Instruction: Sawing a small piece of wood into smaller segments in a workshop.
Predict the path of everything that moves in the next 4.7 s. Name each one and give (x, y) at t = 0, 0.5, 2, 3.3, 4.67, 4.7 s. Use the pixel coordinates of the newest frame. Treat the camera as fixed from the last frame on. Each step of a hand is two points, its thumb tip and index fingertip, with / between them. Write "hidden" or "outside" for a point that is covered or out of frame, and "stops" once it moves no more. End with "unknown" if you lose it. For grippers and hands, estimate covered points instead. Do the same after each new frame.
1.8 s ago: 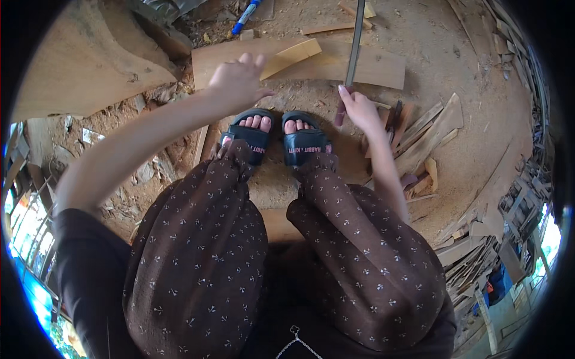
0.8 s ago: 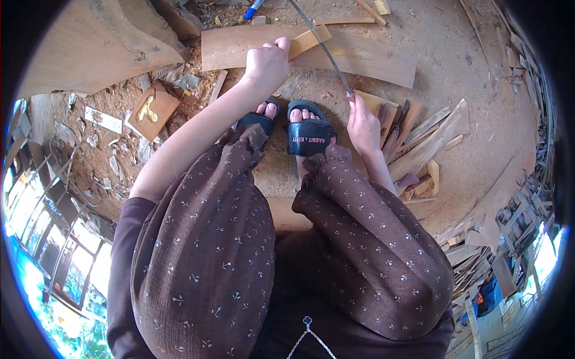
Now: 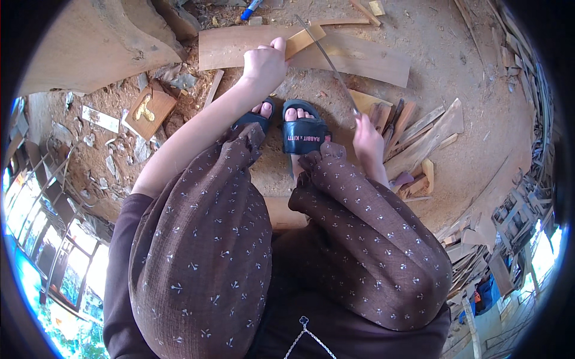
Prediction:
thin hand saw with reddish handle: (335, 70) (324, 55) (339, 79) (331, 66) (334, 76) (333, 72)
small yellowish wood block: (298, 42) (299, 43) (300, 43) (310, 52) (304, 37) (303, 37)
left hand: (290, 61)/(273, 50) (290, 62)/(273, 50) (291, 62)/(274, 50) (290, 66)/(282, 51) (293, 54)/(282, 39) (294, 53)/(283, 38)
right hand: (358, 121)/(359, 116) (348, 104)/(349, 100) (366, 133)/(368, 127) (349, 120)/(352, 115) stops

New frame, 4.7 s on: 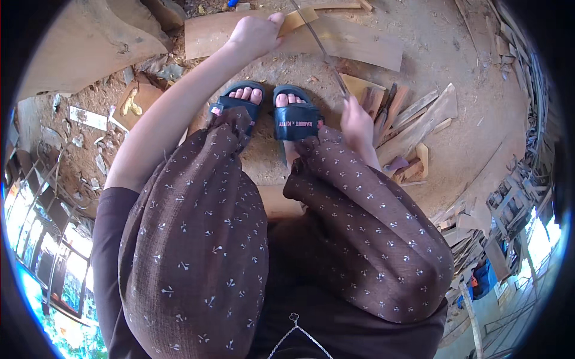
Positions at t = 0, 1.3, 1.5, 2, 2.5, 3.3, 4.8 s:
thin hand saw with reddish handle: (325, 54) (314, 33) (323, 48) (315, 36) (314, 33) (330, 59) (321, 38)
right hand: (346, 103)/(348, 97) (337, 79)/(338, 76) (344, 94)/(345, 92) (337, 81)/(338, 77) (334, 73)/(333, 71) (351, 106)/(352, 101) (339, 81)/(340, 78)

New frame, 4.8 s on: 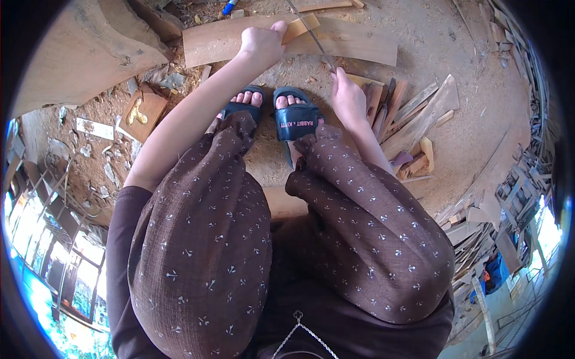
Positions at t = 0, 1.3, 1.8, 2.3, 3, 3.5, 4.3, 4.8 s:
thin hand saw with reddish handle: (315, 39) (323, 49) (325, 40) (334, 65) (332, 58) (331, 46) (319, 41) (316, 41)
right hand: (336, 80)/(338, 77) (347, 93)/(348, 88) (356, 80)/(357, 78) (357, 117)/(358, 114) (356, 108)/(355, 105) (359, 87)/(359, 83) (335, 68)/(340, 73) (331, 70)/(336, 72)

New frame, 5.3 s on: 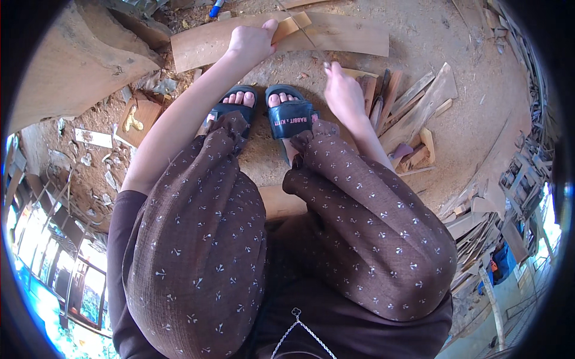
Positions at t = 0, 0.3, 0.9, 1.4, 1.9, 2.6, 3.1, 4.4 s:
small yellowish wood block: (287, 27) (290, 31) (292, 31) (295, 30) (294, 29) (298, 28) (299, 29) (293, 29)
left hand: (275, 45)/(265, 30) (282, 47)/(269, 30) (281, 45)/(270, 29) (283, 42)/(269, 32) (287, 44)/(272, 30) (281, 48)/(273, 33) stops
right hand: (329, 73)/(333, 74) (325, 81)/(329, 82) (324, 80)/(326, 81) (333, 96)/(337, 97) (322, 76)/(327, 78) (326, 78)/(330, 80) (325, 77)/(329, 79) (321, 71)/(325, 71)

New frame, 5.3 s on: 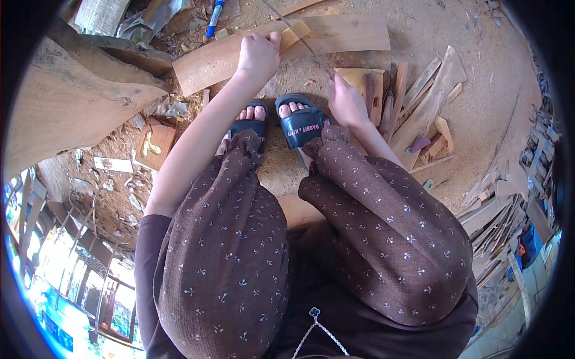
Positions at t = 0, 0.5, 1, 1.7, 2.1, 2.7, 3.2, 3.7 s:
thin hand saw with reddish handle: (306, 46) (301, 39) (323, 58) (312, 47) (325, 57) (324, 63) (316, 56) (303, 40)
right hand: (331, 85)/(334, 83) (330, 77)/(332, 75) (346, 102)/(348, 103) (337, 82)/(342, 80) (353, 96)/(356, 94) (347, 105)/(351, 105) (337, 94)/(340, 93) (319, 68)/(325, 68)

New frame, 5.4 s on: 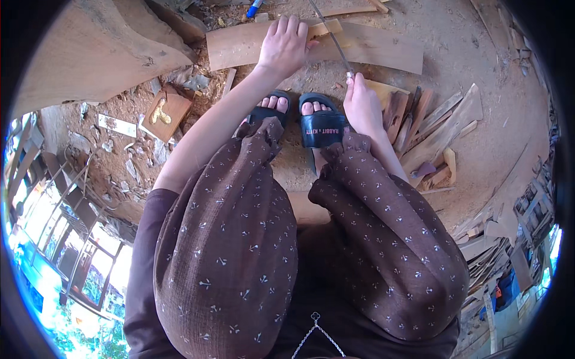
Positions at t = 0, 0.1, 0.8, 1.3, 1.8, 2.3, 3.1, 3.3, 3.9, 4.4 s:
thin hand saw with reddish handle: (335, 41) (338, 48) (345, 58) (342, 50) (336, 40) (339, 43) (345, 62) (347, 64) (345, 60) (348, 65)
right hand: (350, 83)/(354, 86) (351, 91)/(355, 93) (359, 105)/(362, 108) (358, 100)/(361, 102) (352, 82)/(356, 84) (353, 85)/(356, 86) (358, 112)/(361, 114) (359, 104)/(361, 106) (358, 101)/(359, 101) (359, 111)/(359, 113)

